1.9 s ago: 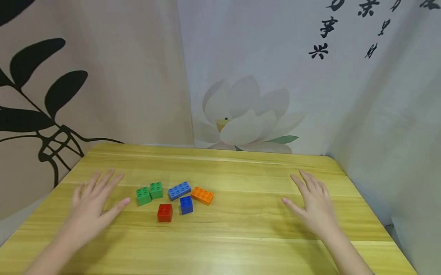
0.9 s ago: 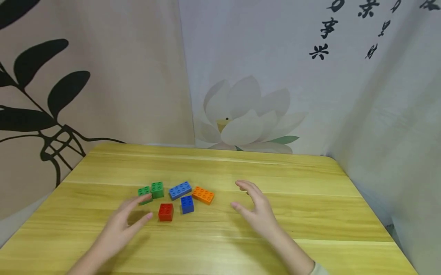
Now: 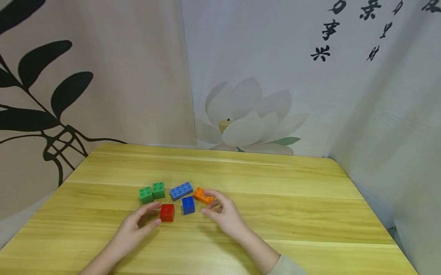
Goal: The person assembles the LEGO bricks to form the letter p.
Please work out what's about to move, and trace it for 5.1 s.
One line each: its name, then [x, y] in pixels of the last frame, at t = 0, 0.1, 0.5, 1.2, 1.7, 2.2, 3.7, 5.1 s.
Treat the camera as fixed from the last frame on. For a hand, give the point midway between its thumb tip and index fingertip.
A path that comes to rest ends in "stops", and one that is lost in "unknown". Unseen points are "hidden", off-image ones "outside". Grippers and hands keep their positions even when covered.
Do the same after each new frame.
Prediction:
red square LEGO brick: [167, 213] [167, 213] [167, 213] [167, 213] [168, 213] [168, 213] [204, 217] [230, 216]
dark blue square LEGO brick: [188, 205] [188, 205] [188, 205] [189, 205] [188, 207] [193, 207] [233, 215] [242, 221]
left hand: [157, 210] [157, 210] [159, 211] [160, 210] [161, 211] [161, 211] [198, 217] [224, 215]
right hand: [198, 201] [197, 202] [190, 202] [186, 202] [186, 204] [191, 204] [231, 214] [239, 218]

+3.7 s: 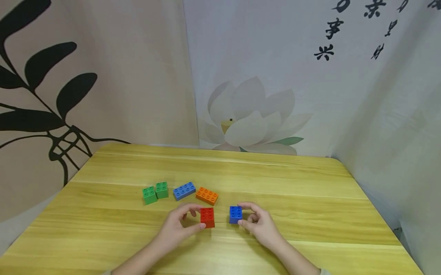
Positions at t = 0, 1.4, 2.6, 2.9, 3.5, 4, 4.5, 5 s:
red square LEGO brick: [207, 217] [233, 216] [245, 212] stops
dark blue square LEGO brick: [236, 215] [245, 221] [244, 225] stops
left hand: [201, 216] [227, 214] [239, 211] stops
right hand: [234, 214] [242, 218] stops

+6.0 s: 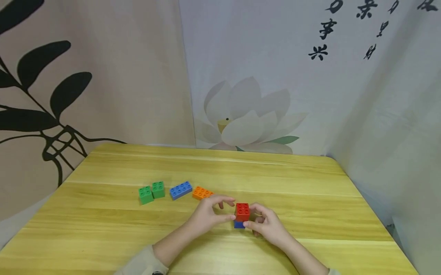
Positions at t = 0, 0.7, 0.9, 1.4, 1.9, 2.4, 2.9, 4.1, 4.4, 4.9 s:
orange rectangular LEGO brick: [203, 193] [203, 193] [203, 193] [203, 193] [204, 196] [203, 198] [203, 198] [213, 196] [216, 198] [224, 199]
left hand: [232, 208] [213, 198] [208, 194] [202, 193] [200, 194] [199, 197] [200, 197] [209, 196] [213, 198] [222, 199]

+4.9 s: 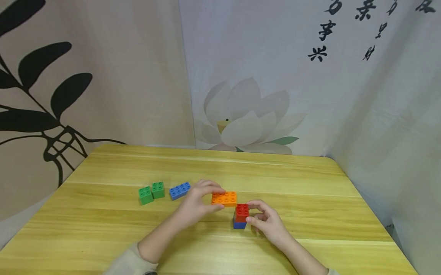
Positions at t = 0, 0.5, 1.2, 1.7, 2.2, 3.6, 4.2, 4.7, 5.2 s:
orange rectangular LEGO brick: [224, 199] [236, 201] [246, 205] [247, 207] stops
left hand: [221, 199] [233, 202] [244, 206] stops

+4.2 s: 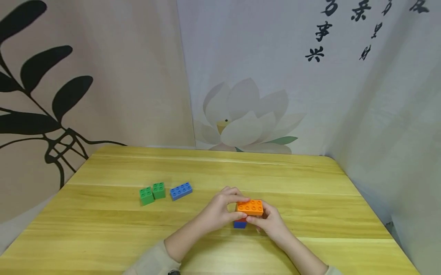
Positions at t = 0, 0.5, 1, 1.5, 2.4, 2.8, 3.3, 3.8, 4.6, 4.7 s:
left hand: [245, 207] [245, 208] [244, 207] [235, 204] [213, 202] [198, 203] [178, 201] [159, 198] [141, 192] [140, 191]

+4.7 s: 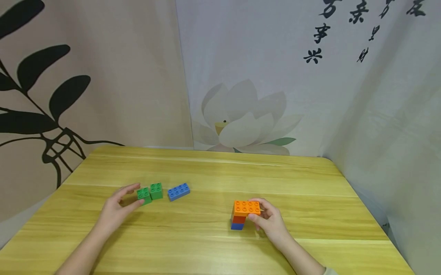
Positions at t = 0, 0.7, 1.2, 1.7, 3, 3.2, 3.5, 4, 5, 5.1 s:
green square LEGO brick: [144, 196] [144, 197] [143, 198] [142, 195] [184, 203] [190, 204] [198, 203] [213, 199] [239, 198] [240, 198]
left hand: [138, 192] [138, 193] [138, 193] [138, 191] [180, 202] [186, 202] [194, 201] [209, 198] [235, 195] [236, 195]

